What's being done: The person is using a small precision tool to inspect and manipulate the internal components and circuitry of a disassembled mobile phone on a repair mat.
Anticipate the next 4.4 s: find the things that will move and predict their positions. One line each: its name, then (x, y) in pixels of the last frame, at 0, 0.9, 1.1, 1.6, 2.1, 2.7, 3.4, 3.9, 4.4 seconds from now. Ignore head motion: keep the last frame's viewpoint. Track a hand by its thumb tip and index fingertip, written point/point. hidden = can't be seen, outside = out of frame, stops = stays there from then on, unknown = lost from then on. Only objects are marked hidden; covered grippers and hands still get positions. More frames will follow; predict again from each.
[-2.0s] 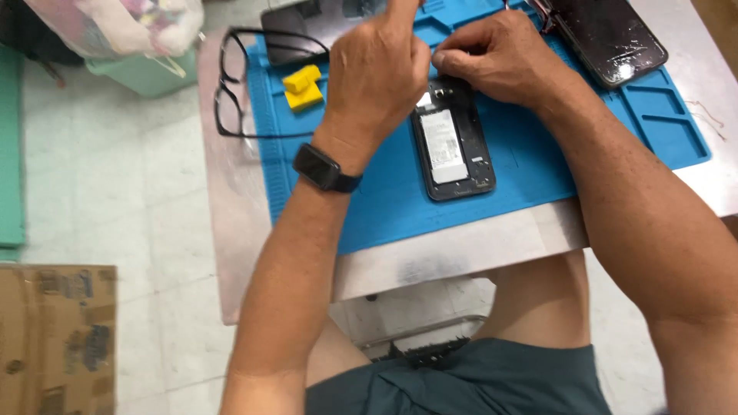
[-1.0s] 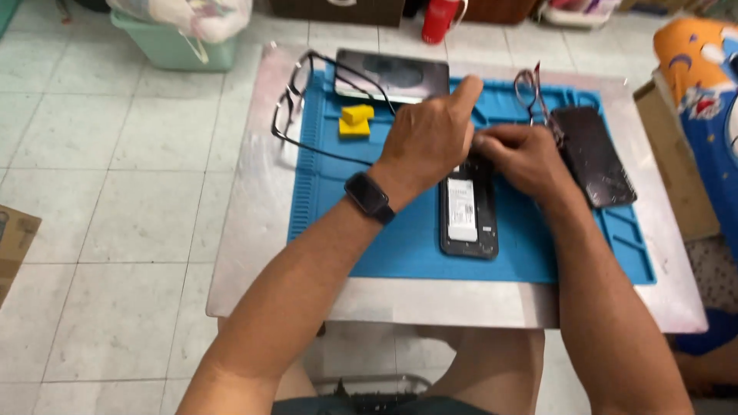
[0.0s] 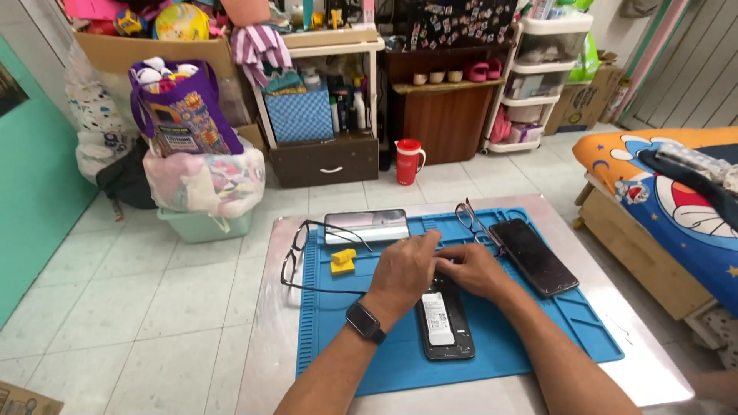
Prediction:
left hand: (430, 255)/(434, 238) (428, 243)/(426, 238) (422, 248)/(427, 238) (426, 247)/(425, 242) (423, 245)/(427, 232) (415, 239)/(417, 230) (426, 246)/(431, 241) (418, 244)/(425, 233) (427, 249)/(428, 246)

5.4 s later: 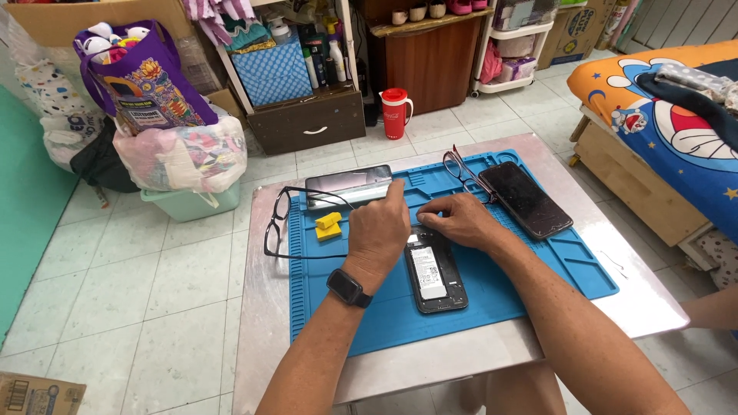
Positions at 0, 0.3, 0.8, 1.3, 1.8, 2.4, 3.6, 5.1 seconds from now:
left hand: (399, 201)/(400, 186) (397, 198)/(393, 181) (407, 206)/(411, 188) (413, 209)/(416, 195) (415, 201)/(412, 191) (407, 206)/(411, 194) (412, 204)/(407, 182) (407, 207)/(411, 190)

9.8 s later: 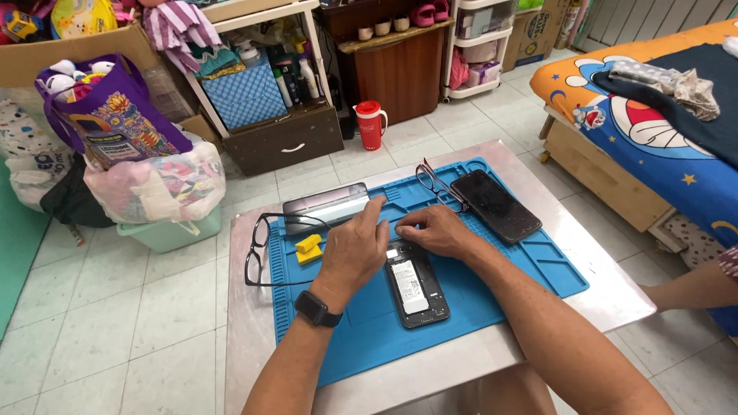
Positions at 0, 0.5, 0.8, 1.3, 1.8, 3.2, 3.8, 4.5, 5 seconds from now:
left hand: (384, 221)/(384, 204) (377, 223)/(381, 206) (380, 222)/(386, 208) (380, 221)/(386, 207) (387, 222)/(386, 205) (377, 225)/(381, 204) (387, 219)/(378, 211) (386, 221)/(375, 225) (392, 221)/(392, 223)
right hand: (397, 225)/(391, 225) (397, 226)/(391, 225) (397, 227)/(392, 226) (396, 227)/(391, 224) (396, 228)/(390, 225) (400, 229)/(398, 231) (402, 228)/(402, 238) (401, 229)/(397, 233) (401, 229)/(397, 231)

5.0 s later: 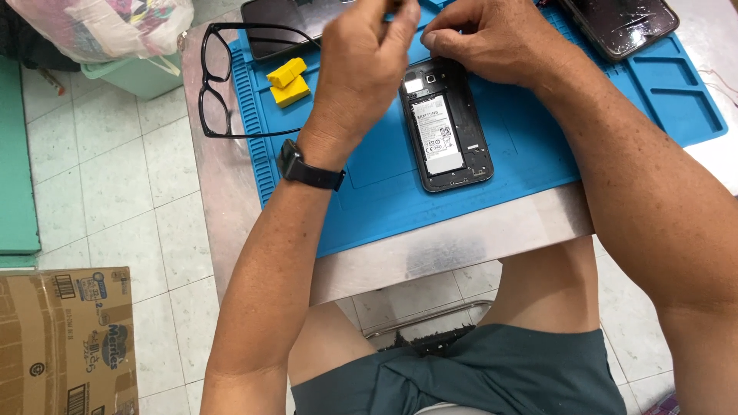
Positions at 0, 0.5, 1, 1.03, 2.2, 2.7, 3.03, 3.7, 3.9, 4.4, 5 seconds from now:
small precision screwdriver: (393, 10) (391, 6) (388, 13) (389, 13) (385, 36) (382, 38) (401, 61) hidden hidden hidden hidden
left hand: (415, 13)/(416, 19) (422, 12)/(398, 32) (413, 19)/(403, 10) (411, 19)/(405, 15) (406, 8)/(380, 9) (403, 15)/(381, 2) (391, 22)/(403, 6) (403, 5)/outside (393, 11)/outside (407, 20)/outside (388, 12)/outside

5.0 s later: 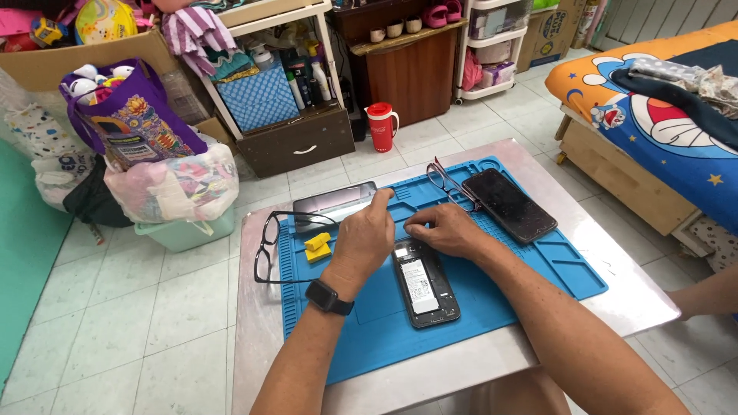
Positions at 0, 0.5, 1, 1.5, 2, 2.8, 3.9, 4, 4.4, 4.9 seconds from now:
left hand: (385, 214)/(392, 197) (385, 212)/(391, 199) (387, 220)/(395, 195) (388, 221)/(388, 200) (389, 221)/(385, 205) (384, 222)/(393, 214) (399, 219)/(393, 214) (399, 220)/(395, 214) (393, 223)/(393, 206) (389, 231)/(400, 221)

